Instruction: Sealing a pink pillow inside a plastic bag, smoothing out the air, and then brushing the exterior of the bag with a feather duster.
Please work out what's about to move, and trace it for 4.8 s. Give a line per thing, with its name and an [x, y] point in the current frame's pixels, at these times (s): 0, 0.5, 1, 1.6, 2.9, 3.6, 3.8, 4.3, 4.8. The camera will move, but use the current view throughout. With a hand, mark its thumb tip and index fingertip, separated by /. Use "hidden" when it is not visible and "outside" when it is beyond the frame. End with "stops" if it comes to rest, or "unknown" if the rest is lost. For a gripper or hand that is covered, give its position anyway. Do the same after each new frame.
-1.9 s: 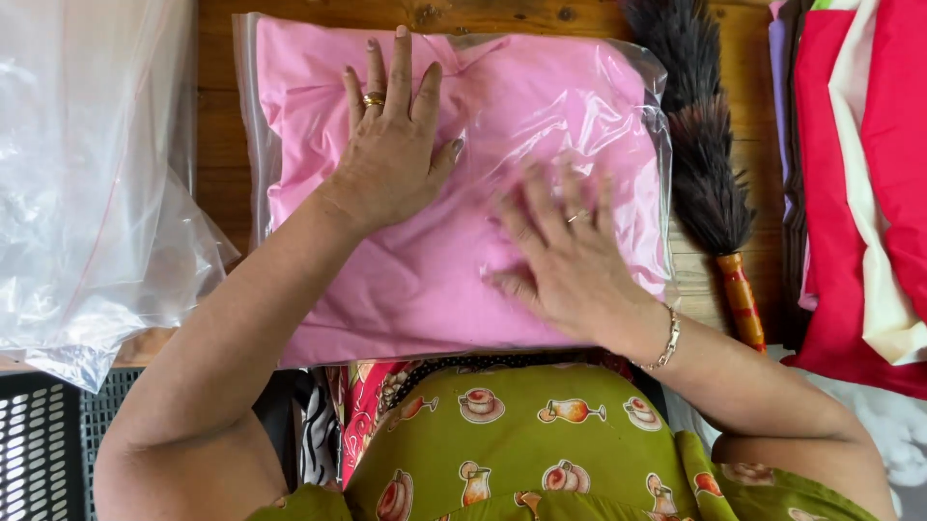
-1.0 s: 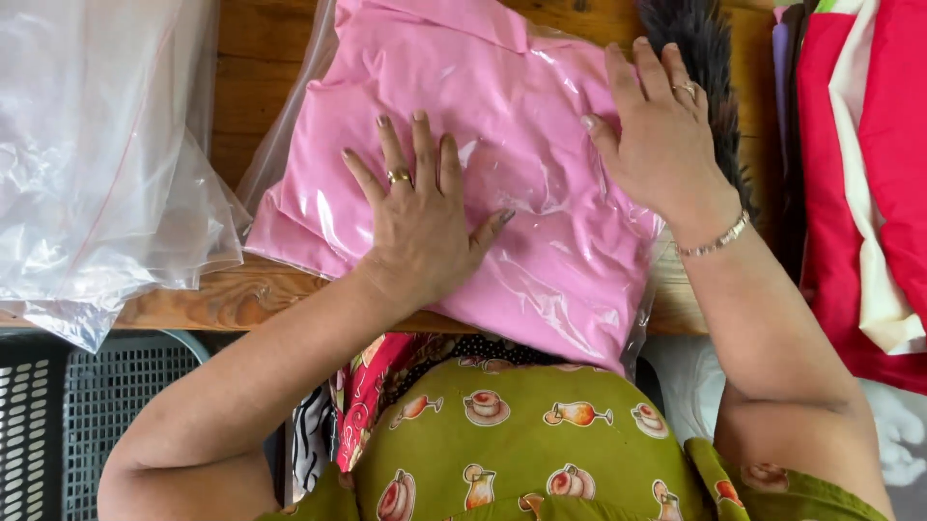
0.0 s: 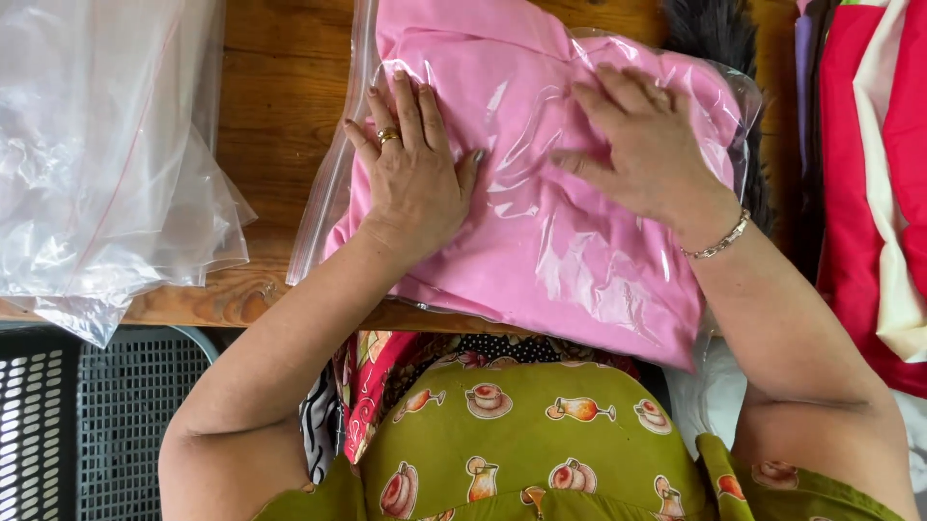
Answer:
left hand: [484, 148]/[421, 84] [547, 198]/[508, 101] [559, 244]/[535, 147] [558, 234]/[533, 148] [545, 173]/[507, 93] [561, 195]/[523, 113] [559, 167]/[506, 87] [532, 145]/[497, 67] [532, 147]/[495, 64]
right hand: [550, 159]/[568, 83] [588, 89]/[616, 28] [610, 78]/[647, 15] [545, 211]/[556, 132] [604, 93]/[630, 63] [564, 136]/[588, 63] [562, 142]/[588, 67] [531, 226]/[558, 127] [564, 220]/[569, 133]

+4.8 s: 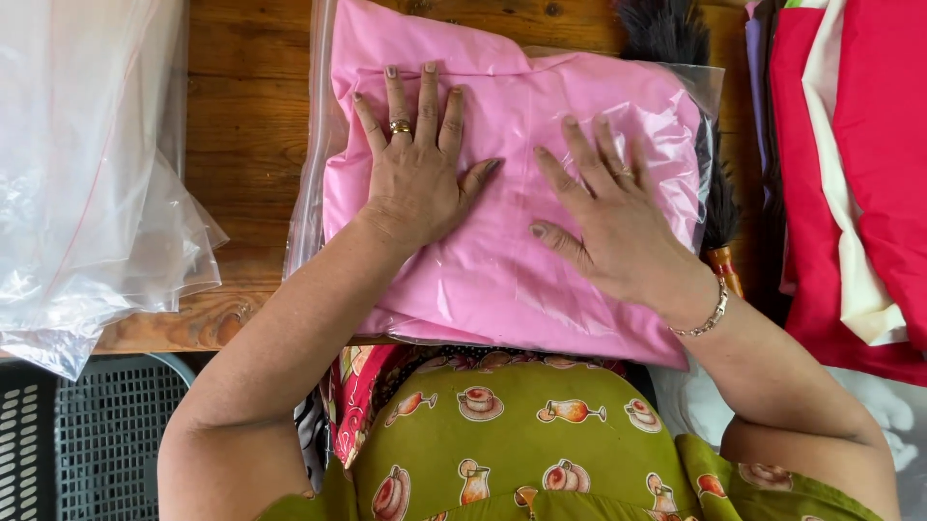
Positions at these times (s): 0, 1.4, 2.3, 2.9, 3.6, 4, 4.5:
pink pillow in clear plastic bag: [507, 188] [506, 192] [493, 209] [491, 205] [489, 205] [479, 203] [481, 201]
left hand: [498, 158]/[458, 80] [517, 185]/[497, 121] [492, 237]/[459, 158] [459, 225]/[388, 162] [457, 223]/[397, 149] [455, 229]/[440, 161] [461, 226]/[444, 161]
right hand: [532, 229]/[532, 144] [514, 243]/[514, 161] [554, 167]/[573, 91] [509, 206]/[508, 131] [570, 146]/[588, 77] [486, 290]/[471, 204] [499, 248]/[501, 160]

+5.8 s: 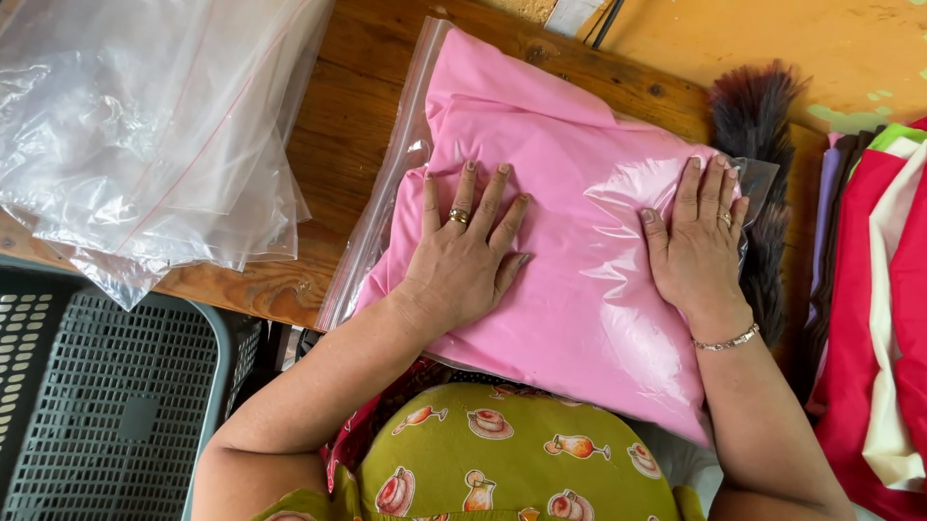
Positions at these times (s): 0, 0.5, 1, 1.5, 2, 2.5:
pink pillow in clear plastic bag: [558, 239] [553, 248] [552, 251] [550, 236] [545, 268] [246, 321]
left hand: [525, 257]/[526, 194] [531, 260]/[527, 198] [495, 358]/[445, 376] [483, 367]/[445, 319] [467, 348]/[422, 302] unknown
right hand: [643, 213]/[693, 159] [647, 210]/[694, 160] [673, 201]/[691, 122] [661, 187]/[700, 173] [662, 232]/[662, 207] [379, 261]/[398, 236]

